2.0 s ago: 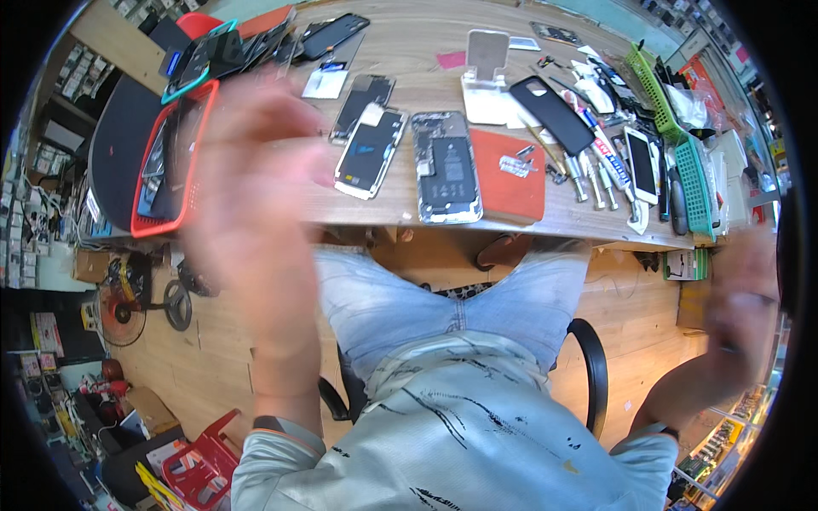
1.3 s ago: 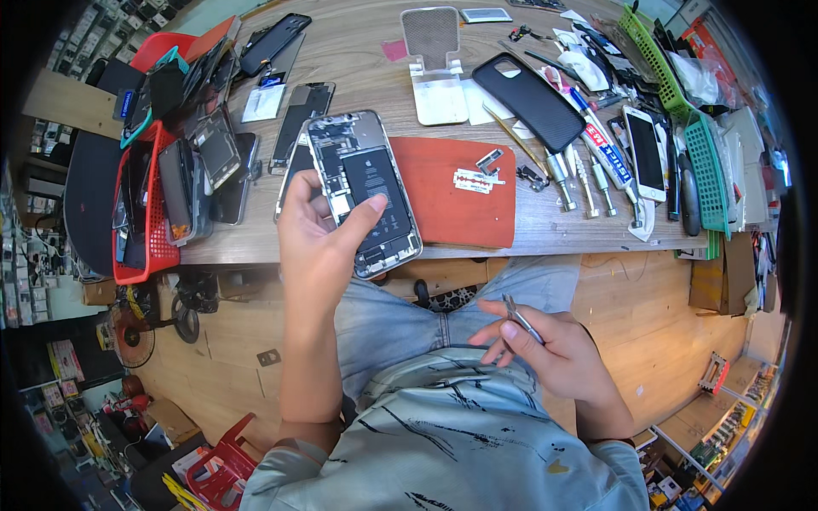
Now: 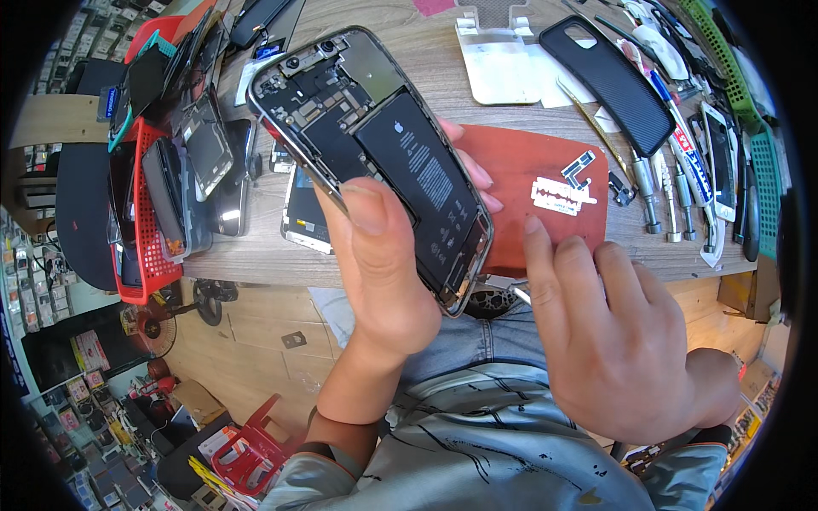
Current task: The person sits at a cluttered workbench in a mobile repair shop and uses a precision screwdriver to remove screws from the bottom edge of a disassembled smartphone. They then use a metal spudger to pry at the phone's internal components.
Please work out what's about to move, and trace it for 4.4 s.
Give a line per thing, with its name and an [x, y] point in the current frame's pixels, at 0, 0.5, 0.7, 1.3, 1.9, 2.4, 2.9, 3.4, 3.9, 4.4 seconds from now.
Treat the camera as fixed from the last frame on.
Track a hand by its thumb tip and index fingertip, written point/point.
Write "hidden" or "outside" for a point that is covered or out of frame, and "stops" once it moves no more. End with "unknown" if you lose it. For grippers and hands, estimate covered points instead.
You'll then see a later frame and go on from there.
opened smartphone with exposed battery: [381, 160] [372, 161] [373, 163] [376, 157] [377, 156] [378, 160] [384, 162] [381, 165] [374, 162] [363, 162]
small metal nippers: [513, 289] [510, 291] [508, 293] [502, 294] [496, 285] [492, 280] [494, 276] [496, 279] [494, 277] [567, 274]
left hand: [335, 185]/[431, 126] [343, 204]/[422, 122] [342, 208]/[427, 129] [311, 218]/[436, 130] [349, 179]/[427, 129] [344, 163]/[419, 126] [353, 160]/[421, 127] [357, 162]/[417, 127] [358, 161]/[415, 126] [291, 188]/[421, 114]
right hand: [570, 310]/[547, 226] [565, 310]/[546, 230] [561, 311]/[546, 240] [551, 314]/[538, 242] [558, 317]/[571, 290] [565, 291]/[577, 274] [565, 311]/[580, 293] [564, 333]/[566, 314] [567, 309]/[574, 276] [611, 308]/[590, 249]

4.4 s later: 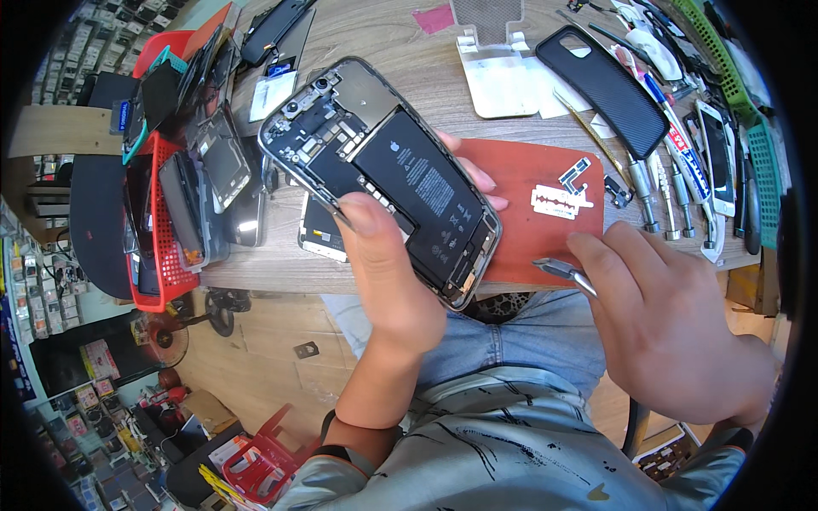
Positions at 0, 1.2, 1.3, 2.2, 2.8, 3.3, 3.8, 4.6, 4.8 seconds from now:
opened smartphone with exposed battery: [383, 176] [363, 209] [362, 212] [363, 217] [369, 205] [369, 214] [374, 205] [360, 211] [364, 207]
small metal nippers: [567, 273] [519, 287] [517, 288] [511, 290] [508, 288] [514, 286] [509, 284] [687, 258] [716, 245]
left hand: [318, 199]/[429, 130] [244, 318]/[430, 154] [254, 336]/[432, 160] [287, 371]/[436, 166] [289, 305]/[438, 153] [292, 358]/[444, 160] [301, 315]/[448, 156] [245, 280]/[401, 146] [248, 274]/[402, 142]
right hand: [611, 305]/[588, 249] [579, 320]/[553, 233] [574, 320]/[550, 230] [563, 342]/[568, 326] [566, 323]/[577, 301] [569, 359]/[563, 323] [570, 321]/[581, 308] [679, 268]/[677, 230] [708, 242]/[711, 214]

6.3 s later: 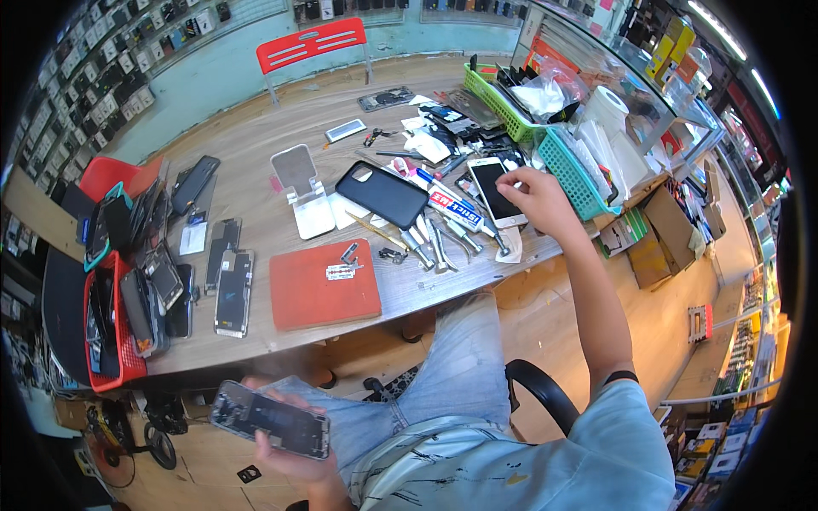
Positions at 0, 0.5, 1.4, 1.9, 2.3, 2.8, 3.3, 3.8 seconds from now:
opened smartphone with exposed battery: [271, 420] [347, 396] [347, 348] [352, 341] [347, 351] stops
white and pink toothbrush: [404, 169] [404, 169] [415, 145] [449, 41] [446, 341] [394, 352] [391, 353] [384, 358]
left hand: [251, 430]/[252, 380] [343, 388]/[331, 378] [349, 339]/[338, 336] [357, 334]/[342, 324] [352, 344]/[337, 329] stops
right hand: [503, 190]/[505, 186] [471, 169]/[473, 165] [394, 99]/[411, 96] [448, 36]/[451, 26] [476, 352]/[455, 335] [410, 359]/[414, 356] [416, 357]/[417, 352] [412, 364]/[409, 359]

